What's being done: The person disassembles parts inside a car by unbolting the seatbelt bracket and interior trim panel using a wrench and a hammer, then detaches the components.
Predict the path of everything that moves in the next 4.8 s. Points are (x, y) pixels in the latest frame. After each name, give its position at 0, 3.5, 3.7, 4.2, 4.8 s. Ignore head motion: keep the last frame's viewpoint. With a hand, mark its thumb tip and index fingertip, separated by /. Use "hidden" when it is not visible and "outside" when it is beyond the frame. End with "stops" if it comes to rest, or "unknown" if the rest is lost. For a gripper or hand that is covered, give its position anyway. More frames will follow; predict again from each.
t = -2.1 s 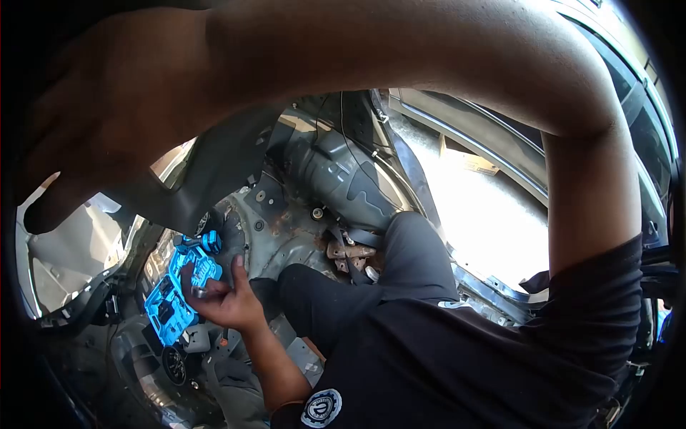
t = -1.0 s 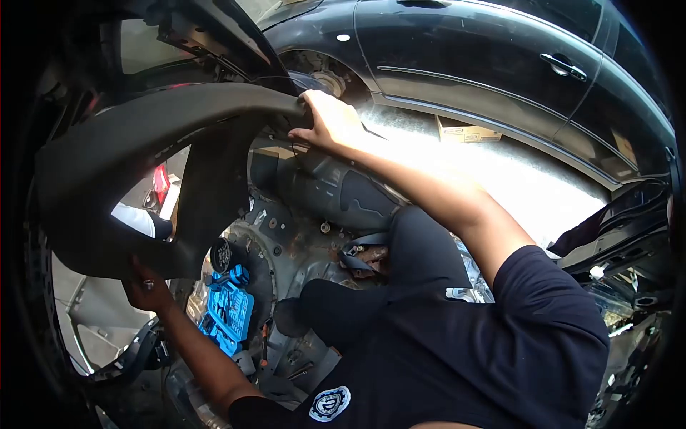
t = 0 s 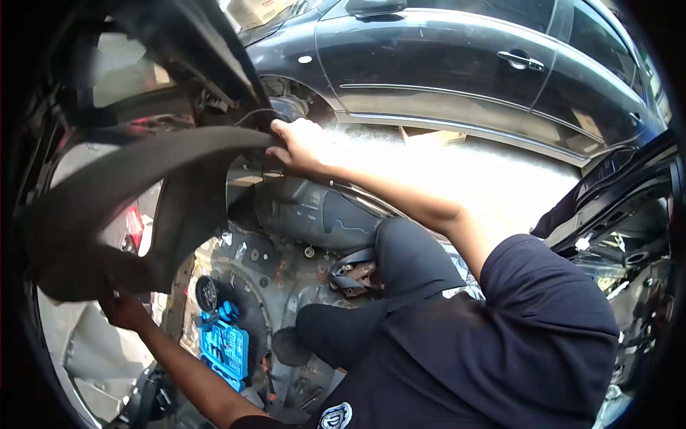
grey plastic interior trim panel: (166, 172) (438, 121) (439, 161) (386, 144) (399, 174)
silver combination wrench: hidden (274, 292) (295, 314) (303, 328) (314, 328)
left hand: (108, 279)/(103, 275) (293, 294)/(295, 295) (306, 313)/(308, 314) (312, 329)/(313, 330) (322, 330)/(322, 329)
right hand: (272, 153)/(278, 136) (446, 107)/(447, 95) (440, 133)/(442, 124) (398, 137)/(399, 131) (406, 173)/(406, 173)

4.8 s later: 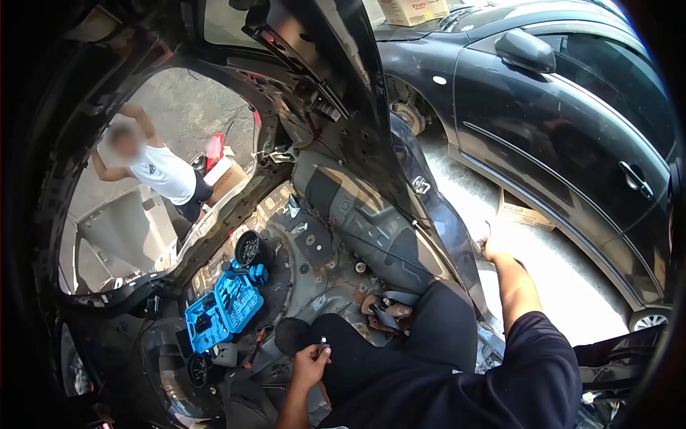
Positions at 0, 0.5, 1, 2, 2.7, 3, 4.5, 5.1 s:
grey plastic interior trim panel: (480, 241) (503, 272) (503, 280) stops
silver combination wrench: (323, 343) (345, 330) (363, 226) (371, 171) hidden hidden (406, 188) (349, 134)
left hand: (328, 349)/(329, 348) (345, 334)/(347, 337) (358, 230)/(367, 235) (346, 120)/(373, 146) (346, 119)/(376, 151) (343, 121)/(374, 151) (365, 133)/(396, 157) (355, 139)/(372, 161)
right hand: (487, 243)/(487, 243) (498, 276)/(500, 268) (453, 319)/(469, 306) (439, 272)/(447, 256) (359, 188)/(362, 176) (364, 184)/(369, 179) (346, 116)/(357, 105) (334, 121)/(341, 103)

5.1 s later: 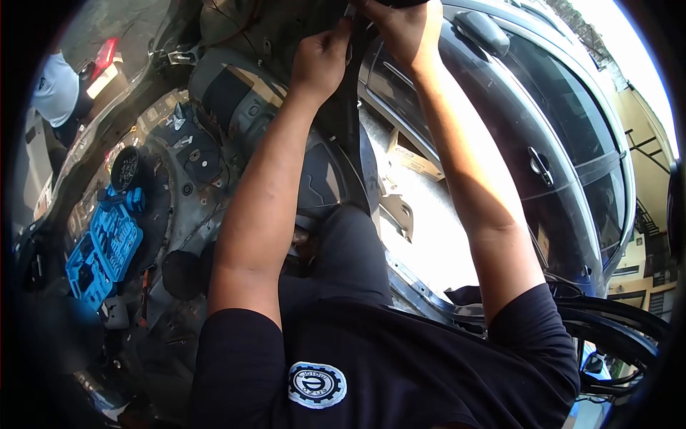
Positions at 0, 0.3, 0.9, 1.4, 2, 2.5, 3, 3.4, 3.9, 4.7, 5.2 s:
silver combination wrench: (349, 13) (341, 15) (326, 21) (314, 26) (313, 24) (312, 23) (315, 24) (310, 24) (326, 32) (375, 19) outside
orange-handled hammer: (145, 293) (145, 293) (145, 293) (143, 282) (145, 282) (175, 112) (157, 64) (154, 74) (280, 107) (251, 170) (240, 263)
left hand: (348, 22)/(345, 53) (338, 12)/(319, 40) (342, 21)/(310, 22) (141, 290)/(124, 290) (146, 283)/(149, 294) (154, 145)/(162, 139) (169, 78)/(176, 61) (163, 77)/(170, 70) (244, 118)/(254, 111) (246, 199)/(252, 178) (235, 288)/(239, 277)
right hand: outside outside outside outside outside outside outside outside outside (354, 12)/(380, 41) (388, 7)/(407, 20)

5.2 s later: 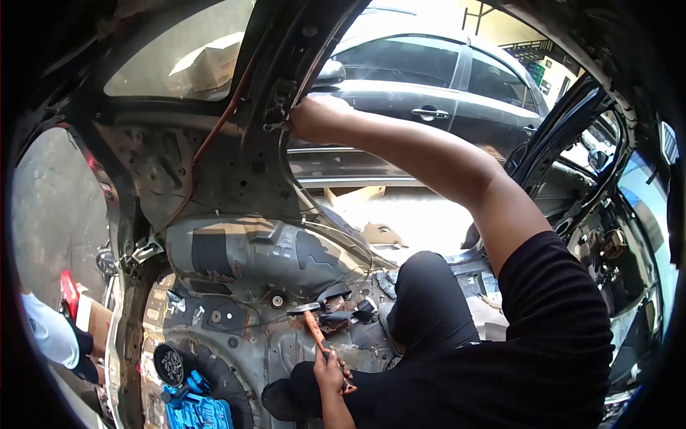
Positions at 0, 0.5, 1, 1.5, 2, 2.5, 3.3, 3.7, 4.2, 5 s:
silver combination wrench: (279, 125) (320, 50) (323, 46) (345, 79) (346, 77) (351, 76) hidden hidden hidden (289, 34)
orange-handled hammer: (319, 341) (319, 343) (318, 345) (320, 329) (291, 257) (319, 216) (267, 370) (270, 384) (281, 383) (281, 383)
left hand: (333, 352)/(328, 345) (331, 352)/(323, 342) (332, 355)/(321, 343) (334, 343)/(324, 330) (308, 244)/(326, 247) (339, 195)/(358, 204) (290, 375)/(273, 370) (284, 397)/(268, 392) (290, 317)/(269, 313) (289, 30)/(276, 25)
right hand: (289, 126)/(299, 124) (324, 58)/(331, 75) (325, 48)/(335, 73) (307, 41)/(345, 32) (304, 38)/(324, 13) (303, 40)/(324, 11) (371, 103)/(379, 87) (363, 111)/(369, 103) (319, 68)/(324, 69) (305, 132)/(324, 92)

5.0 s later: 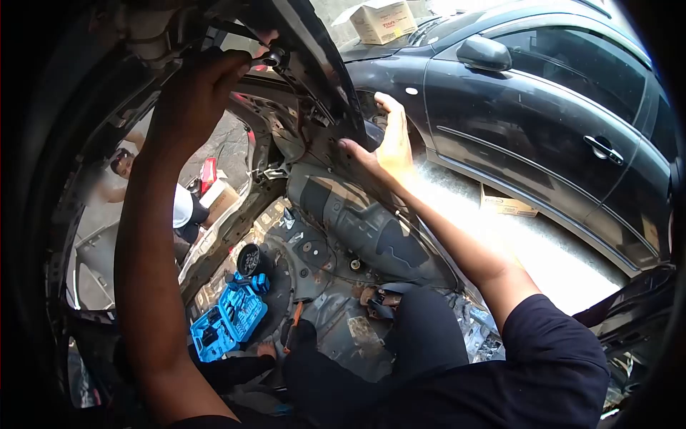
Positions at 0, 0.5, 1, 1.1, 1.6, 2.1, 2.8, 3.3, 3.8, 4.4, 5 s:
silver combination wrench: (258, 61) hidden hidden hidden (265, 54) (271, 163) (285, 250) (250, 107) (249, 56) (271, 64) (257, 78)
left hand: (242, 66)/(244, 57) (249, 62)/(234, 52) (235, 62)/(228, 50) (244, 64)/(237, 54) (252, 55)/(251, 69) (256, 164)/(267, 162) (282, 252)/(278, 255) (273, 110)/(249, 106) (261, 62)/(243, 47) (296, 71)/(276, 74) (290, 60)/(272, 78)
right hand: (347, 142)/(380, 96) (314, 70)/(332, 55) (319, 68)/(346, 51) (318, 73)/(343, 59) (388, 135)/(396, 117) (406, 289)/(411, 284) (397, 282)/(396, 279) (409, 259)/(431, 228) (411, 272)/(441, 241) (421, 274)/(450, 246) (427, 272)/(445, 250)

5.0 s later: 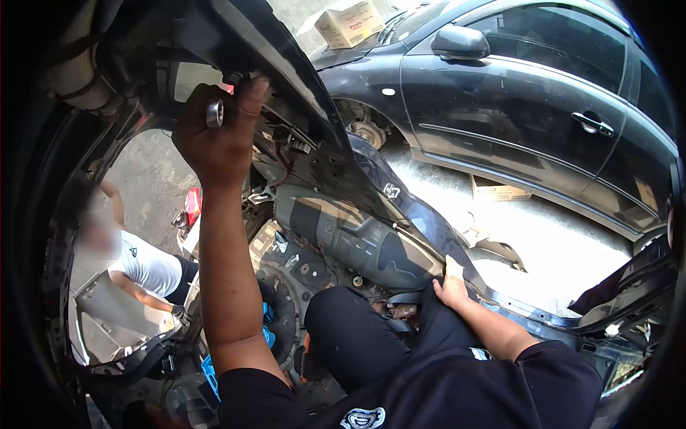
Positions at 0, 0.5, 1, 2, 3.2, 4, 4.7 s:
silver combination wrench: (214, 113) (214, 95) (261, 238) (303, 318) (326, 369) (342, 374) (345, 366)
left hand: (252, 83)/(234, 109) (248, 77)/(219, 85) (245, 77)/(226, 87) (312, 324)/(307, 322) (338, 371)/(335, 360) (349, 377)/(344, 363) (354, 368)/(349, 358)
right hand: (434, 282)/(450, 255) (436, 280)/(451, 255) (436, 280)/(452, 255) (466, 301)/(469, 303) (425, 306)/(434, 302) (432, 309)/(437, 307) (435, 294)/(431, 291)

